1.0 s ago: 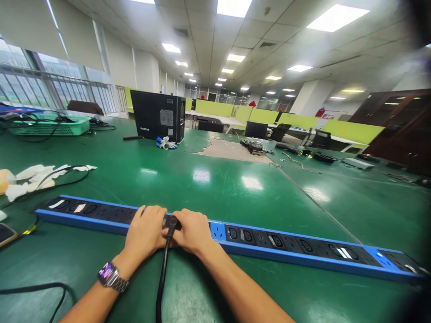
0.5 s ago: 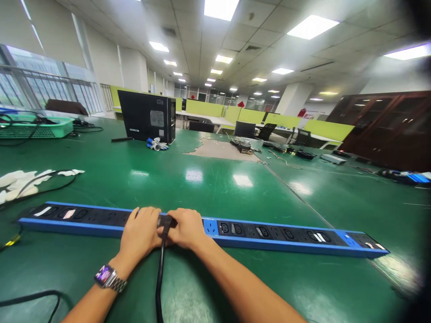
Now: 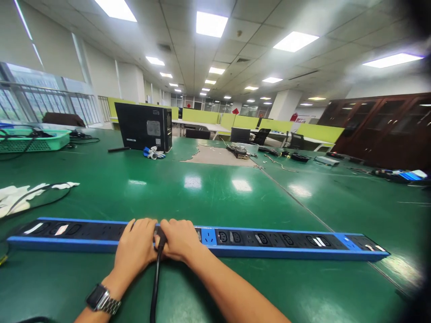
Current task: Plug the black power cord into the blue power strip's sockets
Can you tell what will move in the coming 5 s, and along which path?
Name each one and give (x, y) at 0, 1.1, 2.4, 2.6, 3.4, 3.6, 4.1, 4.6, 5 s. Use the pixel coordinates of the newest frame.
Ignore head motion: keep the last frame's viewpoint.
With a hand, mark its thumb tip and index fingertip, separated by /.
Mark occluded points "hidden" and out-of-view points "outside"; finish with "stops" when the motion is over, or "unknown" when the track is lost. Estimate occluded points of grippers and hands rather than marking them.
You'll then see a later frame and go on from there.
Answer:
black power cord with plug: (158, 265) (162, 266) (216, 265) (218, 274) (216, 265) (216, 265) (268, 253) (275, 262) (268, 263)
left hand: (154, 234)/(158, 226) (155, 235)/(157, 228) (170, 248)/(160, 225) (170, 250)/(159, 225) (189, 256)/(182, 222) (203, 253)/(198, 224) (202, 258)/(197, 225) stops
right hand: (159, 237)/(163, 231) (161, 233)/(165, 232) (215, 241)/(200, 223) (196, 215)/(198, 224) (211, 215)/(204, 215) (211, 244)/(207, 228) (245, 214)/(242, 212) (247, 236)/(248, 231) (258, 244)/(249, 226)

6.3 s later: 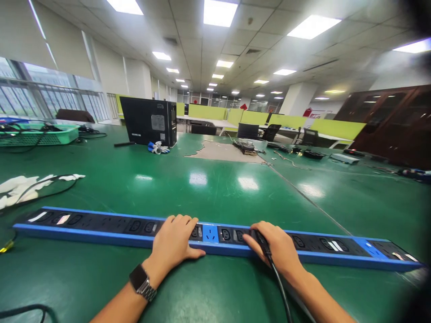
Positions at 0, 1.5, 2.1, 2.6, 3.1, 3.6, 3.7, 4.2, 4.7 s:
black power cord with plug: (274, 267) (220, 264) (215, 265) (219, 263) (156, 261) (154, 260) (153, 260) (135, 254) (148, 256)
left hand: (204, 252)/(199, 222) (204, 255)/(197, 223) (207, 248)/(200, 225) (218, 221)/(214, 228) (173, 220)/(172, 221) (173, 227)/(174, 224) (172, 225)/(173, 223) (156, 205)/(160, 206) (171, 222)/(170, 220)
right hand: (247, 238)/(251, 234) (207, 212)/(205, 215) (191, 204)/(195, 219) (221, 218)/(223, 234) stops

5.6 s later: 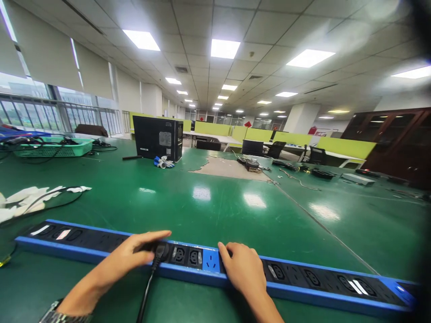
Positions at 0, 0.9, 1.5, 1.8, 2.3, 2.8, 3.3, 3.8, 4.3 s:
black power cord with plug: (150, 280) (147, 295) (186, 278) (240, 285) (221, 293) (218, 297) (219, 301) (217, 301) (216, 294)
left hand: (158, 254)/(170, 236) (176, 223)/(172, 239) (154, 216)/(153, 229) (161, 221)/(159, 233) (172, 235)/(177, 224) (176, 238)/(179, 238) (175, 238)/(174, 244) stops
right hand: (221, 242)/(223, 259) (218, 247)/(219, 250) (169, 237)/(171, 229) (213, 250)/(215, 242) (203, 260)/(206, 250) (223, 266)/(213, 242) (195, 238)/(198, 250) (195, 233)/(196, 247) (207, 268)/(204, 251)

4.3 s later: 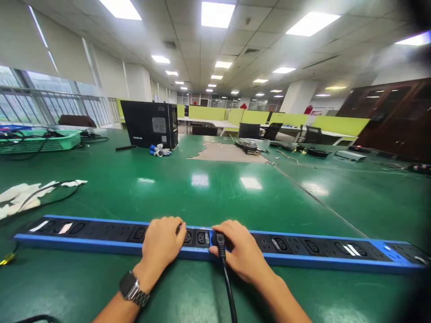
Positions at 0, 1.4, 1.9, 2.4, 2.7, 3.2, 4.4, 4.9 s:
black power cord with plug: (225, 269) (286, 270) (282, 268) (286, 277) (285, 273) (282, 267) (219, 264) (220, 262)
left hand: (183, 223)/(181, 229) (184, 222)/(182, 227) (191, 226)/(186, 216) (199, 240)/(196, 222) (198, 245)/(196, 221) (289, 268)/(291, 221) (230, 239)/(227, 231) (198, 252)/(195, 213)
right hand: (215, 247)/(211, 232) (261, 242)/(259, 234) (287, 254)/(278, 235) (234, 223)/(246, 237) (233, 221)/(244, 236) (289, 233)/(282, 229) (278, 232)/(276, 231) (227, 211)/(224, 214)

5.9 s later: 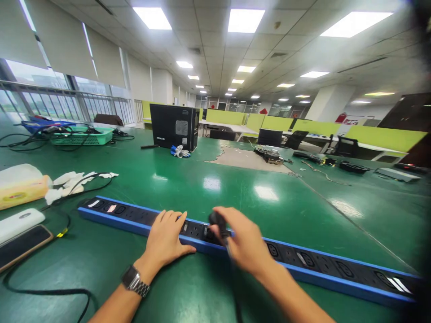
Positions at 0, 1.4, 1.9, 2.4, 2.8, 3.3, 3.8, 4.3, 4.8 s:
black power cord with plug: (228, 249) (246, 275) (174, 261) (187, 260) (243, 279) (217, 268) (193, 259) (236, 271) (327, 300)
left hand: (194, 249)/(189, 215) (234, 249)/(245, 230) (169, 215)/(171, 209) (205, 233)/(210, 221) (247, 247)/(255, 239) (199, 237)/(198, 217) (168, 222)/(172, 213) (240, 235)/(251, 226) (304, 260)/(310, 258)
right hand: (219, 226)/(214, 214) (248, 252)/(245, 229) (195, 226)/(195, 223) (221, 235)/(219, 219) (290, 251)/(287, 243) (230, 233)/(225, 217) (191, 232)/(189, 223) (300, 243)/(301, 231) (325, 263)/(319, 252)

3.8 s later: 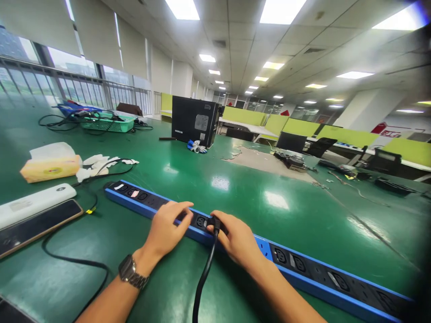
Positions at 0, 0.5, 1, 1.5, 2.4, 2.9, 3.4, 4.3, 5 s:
black power cord with plug: (211, 256) (266, 279) outside (280, 287) (365, 320) (353, 306) (207, 262) (269, 282) (280, 287)
left hand: (190, 214)/(195, 206) (269, 241)/(284, 234) (340, 281)/(347, 280) (230, 229)/(233, 221) (335, 280)/(344, 273) (296, 274)/(302, 255) (190, 214)/(194, 211) (262, 245)/(272, 236) (265, 250)/(276, 241)
right hand: (212, 228)/(210, 218) (336, 261)/(334, 247) (366, 289)/(356, 275) (283, 254)/(279, 237) (379, 291)/(367, 272) (315, 272)/(312, 255) (216, 229)/(216, 217) (318, 259)/(309, 251) (294, 257)/(286, 246)

